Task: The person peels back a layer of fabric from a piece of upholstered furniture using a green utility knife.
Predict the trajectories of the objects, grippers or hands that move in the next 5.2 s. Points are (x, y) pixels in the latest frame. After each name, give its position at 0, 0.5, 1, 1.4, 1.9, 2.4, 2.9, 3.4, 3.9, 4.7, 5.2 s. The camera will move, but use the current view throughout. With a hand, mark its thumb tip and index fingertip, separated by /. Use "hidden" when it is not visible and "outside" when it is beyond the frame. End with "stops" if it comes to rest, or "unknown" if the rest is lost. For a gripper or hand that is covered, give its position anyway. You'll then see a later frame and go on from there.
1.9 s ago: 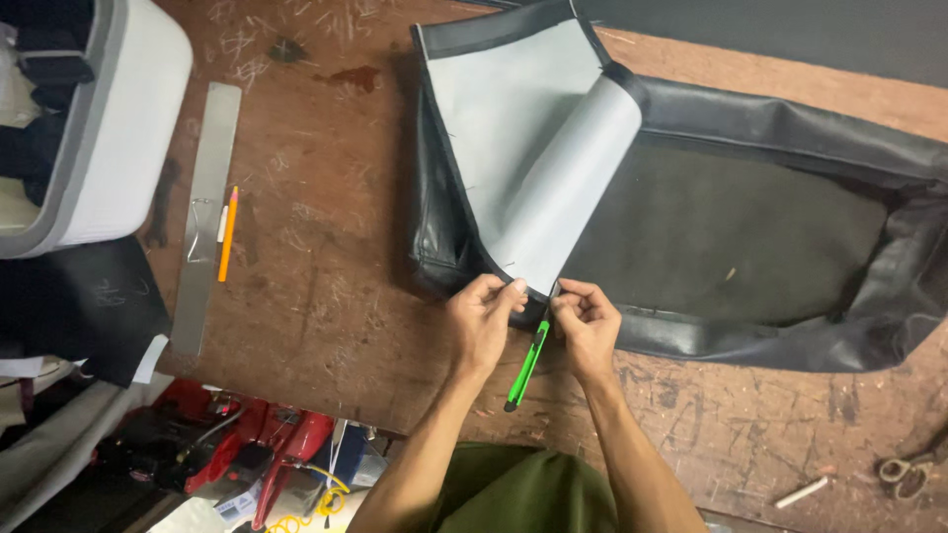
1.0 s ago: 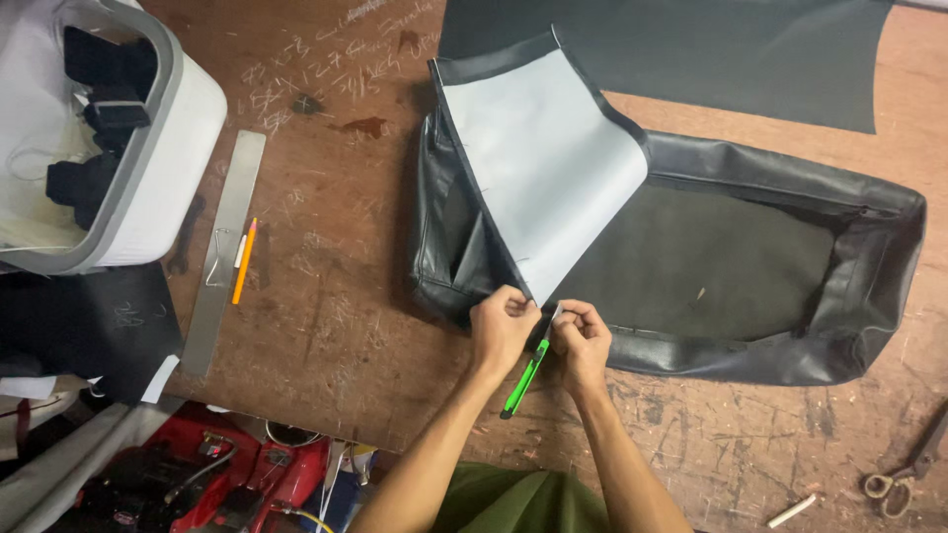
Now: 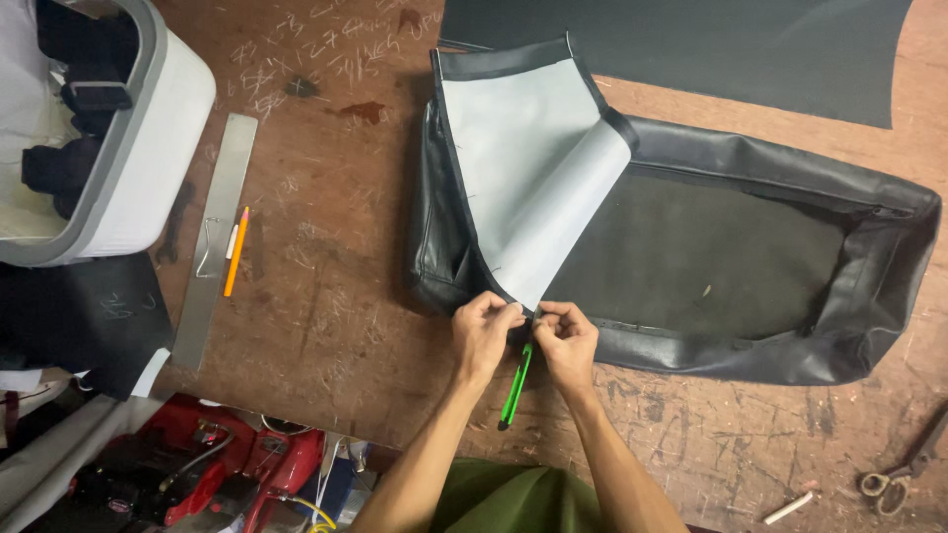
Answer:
green utility knife: (517, 385) (515, 377) (513, 386) (512, 384) (510, 377) (529, 384) (579, 409) (581, 416) (578, 417) (617, 414) (551, 414)
white-backed black vinyl flap of seat cover: (530, 170) (519, 171) (523, 171) (526, 167) (514, 166) (519, 179) (510, 221) (516, 224) (518, 220) (509, 216) (514, 211)
left hand: (517, 304)/(514, 313) (503, 296)/(500, 303) (501, 291)/(497, 302) (500, 294)/(498, 306) (494, 292)/(490, 300) (527, 315)/(509, 320) (536, 353)/(537, 361) (545, 350)/(542, 359) (540, 349)/(534, 355) (539, 341)/(534, 345) (538, 335)/(536, 340)
right hand: (537, 320)/(540, 306) (541, 317)/(544, 303) (538, 321)/(541, 307) (532, 322)/(535, 306) (537, 321)/(539, 303) (561, 333)/(567, 316) (619, 358)/(623, 344) (611, 359)/(614, 343) (606, 363)/(608, 345) (651, 360)/(652, 341) (562, 351)/(562, 334)

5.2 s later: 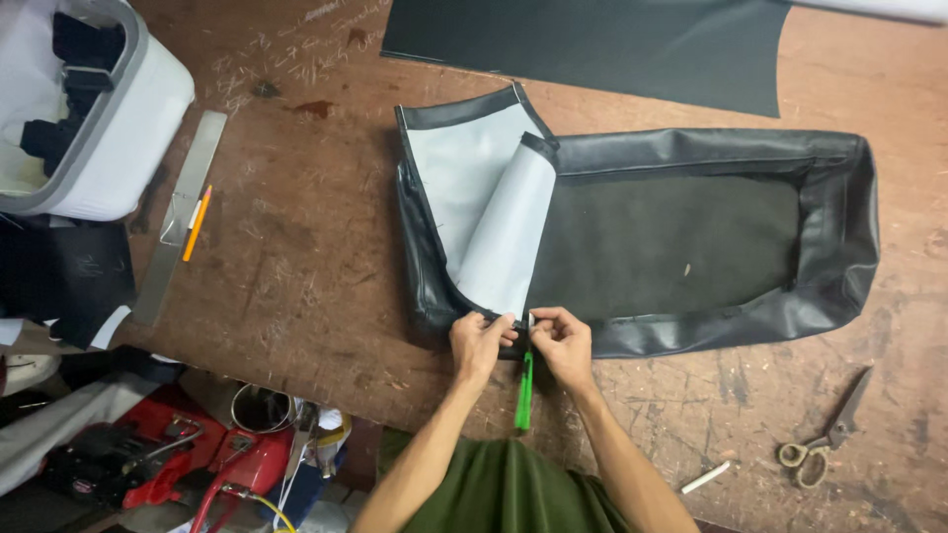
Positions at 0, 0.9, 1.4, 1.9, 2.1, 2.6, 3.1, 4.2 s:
green utility knife: (526, 389) (515, 390) (515, 393) (513, 389) (511, 389) (511, 393) (501, 390) (489, 388)
left hand: (509, 316)/(508, 321) (512, 311)/(510, 317) (508, 309)/(506, 315) (506, 310)/(502, 316) (500, 307)/(496, 311) (500, 310)/(494, 315) (499, 309)/(494, 316) (466, 297)/(462, 306)
right hand: (533, 330)/(532, 315) (524, 332)/(529, 319) (524, 334)/(528, 320) (523, 324)/(528, 310) (522, 328)/(526, 313) (522, 321)/(526, 311) (515, 325)/(520, 315) (502, 324)/(506, 310)

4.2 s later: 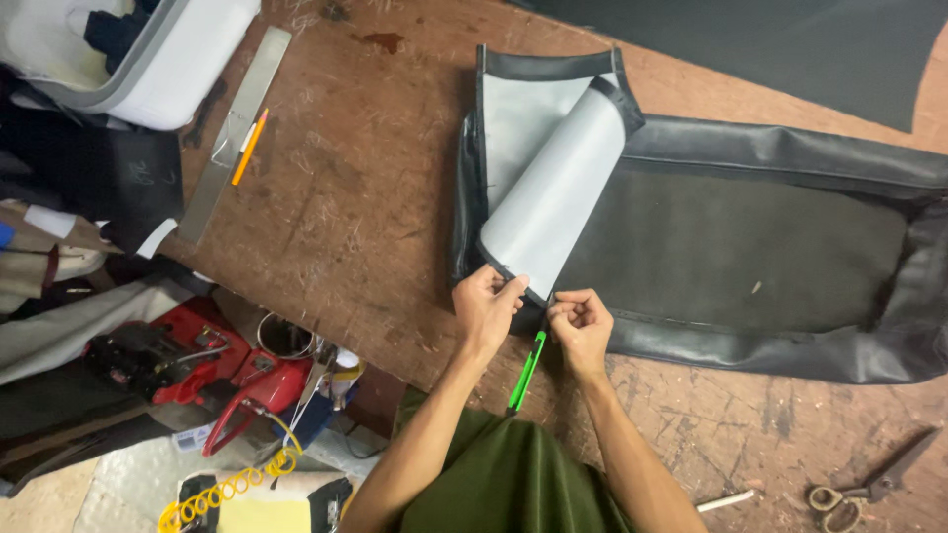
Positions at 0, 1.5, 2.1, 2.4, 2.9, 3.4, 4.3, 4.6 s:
green utility knife: (526, 372) (545, 372) (548, 380) (552, 372) (599, 362) (641, 396) (646, 464) (638, 462)
white-backed black vinyl flap of seat cover: (551, 175) (570, 188) (565, 183) (561, 178) (559, 188) (565, 179) (553, 206) (555, 204)
left hand: (524, 275)/(518, 283) (558, 300)/(549, 307) (559, 300)/(554, 302) (554, 296)/(549, 298) (555, 302)/(538, 291) (566, 309)/(544, 306) (548, 319)/(535, 334) (552, 322)/(538, 338)
right hand: (552, 310)/(559, 296) (576, 312)/(580, 298) (568, 319)/(569, 303) (579, 311)/(579, 295) (606, 309)/(606, 286) (651, 348)/(657, 334) (652, 394)/(637, 387) (640, 390)/(627, 381)

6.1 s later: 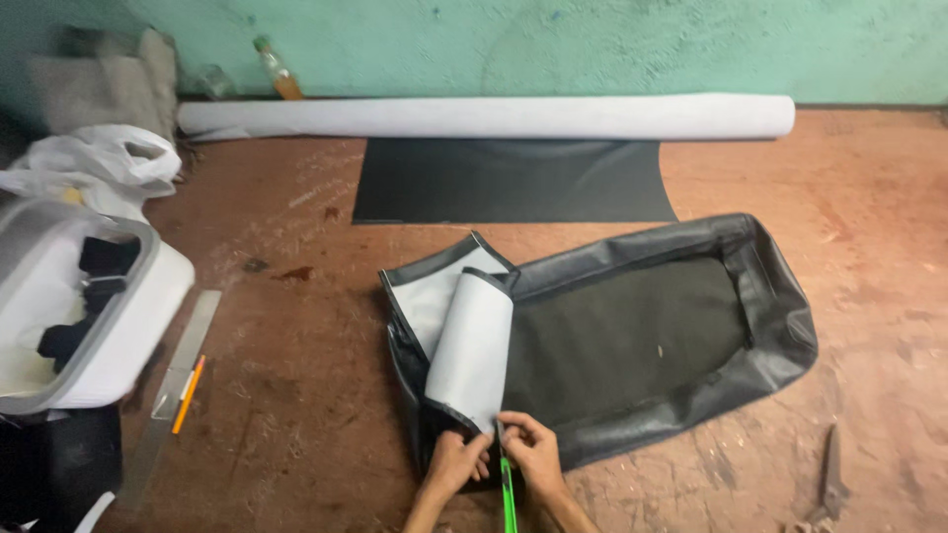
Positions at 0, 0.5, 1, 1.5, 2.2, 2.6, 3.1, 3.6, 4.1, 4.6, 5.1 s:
green utility knife: (508, 496) (503, 496) (501, 501) (494, 494) (483, 503) (476, 495) (472, 493) (469, 502) (465, 494) (470, 494) (461, 501)
white-backed black vinyl flap of seat cover: (462, 333) (457, 327) (458, 328) (448, 327) (450, 328) (448, 328) (438, 323) (438, 324) (417, 325) stops
left hand: (488, 438)/(487, 453) (480, 425)/(478, 442) (483, 421)/(480, 437) (469, 423)/(472, 441) (464, 421)/(466, 436) (461, 419)/(463, 434) (447, 419)/(450, 433) (442, 416)/(447, 428) (416, 410)/(419, 423) (456, 424)/(439, 429) (444, 420)/(441, 428)
right hand: (509, 441)/(502, 422) (500, 435)/(499, 421) (497, 438)/(496, 424) (497, 430)/(498, 417) (488, 436)/(489, 423) (485, 433)/(487, 419) (483, 428)/(482, 416) (474, 435)/(475, 420) (475, 427)/(476, 413) (475, 430)/(473, 416) (466, 434)/(465, 420)

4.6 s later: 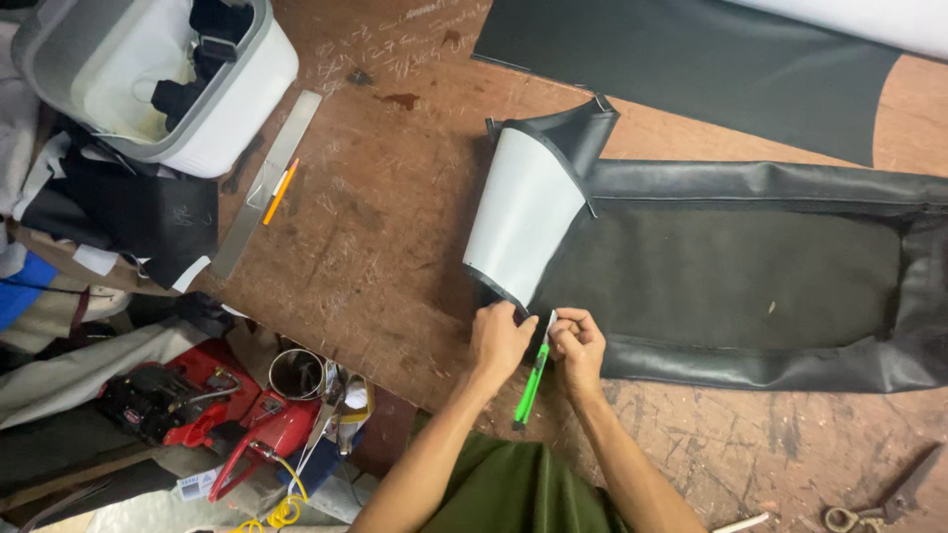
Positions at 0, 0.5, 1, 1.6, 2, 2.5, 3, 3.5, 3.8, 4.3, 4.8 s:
green utility knife: (532, 383) (521, 387) (511, 376) (538, 382) (540, 383) stops
left hand: (536, 316)/(518, 315) (524, 309)/(520, 315) (515, 301)/(513, 303) (514, 305)/(509, 307) (516, 303)/(508, 309) (522, 318)/(513, 314) (496, 294)/(502, 301) (492, 286)/(493, 296) (510, 310)/(497, 316) (518, 328)/(522, 322) (506, 322)/(511, 314)

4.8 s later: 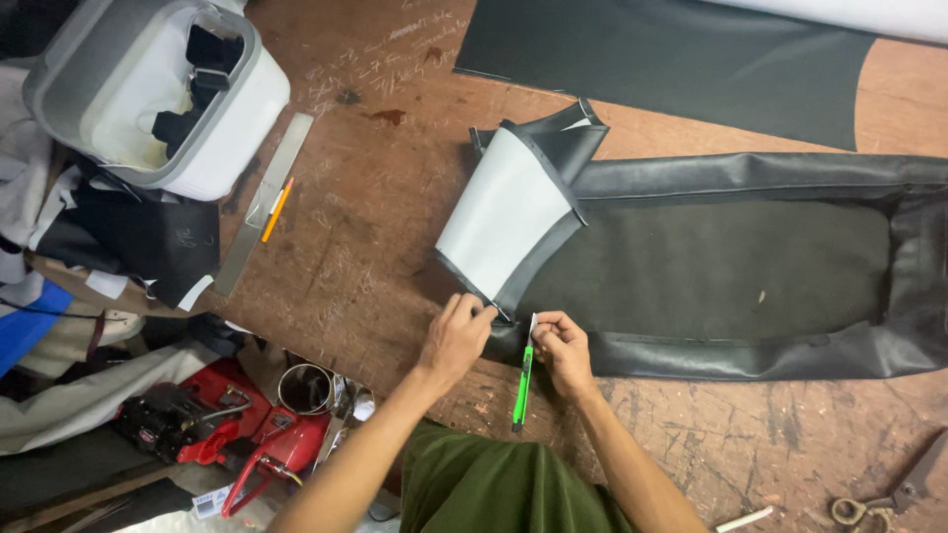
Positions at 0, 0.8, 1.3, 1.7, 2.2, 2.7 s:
green utility knife: (523, 385) (528, 383) (536, 365) (536, 366) (536, 369) (548, 359)
left hand: (488, 319)/(492, 310) (492, 303)/(493, 315) (496, 304)/(497, 312) (501, 301)/(500, 312) (501, 310)/(503, 316) (486, 279)/(487, 285)
right hand: (538, 330)/(536, 321) (541, 326)/(539, 319) (544, 302)/(540, 303) (518, 303)/(529, 318) (527, 294)/(536, 309) (516, 317)/(520, 315)

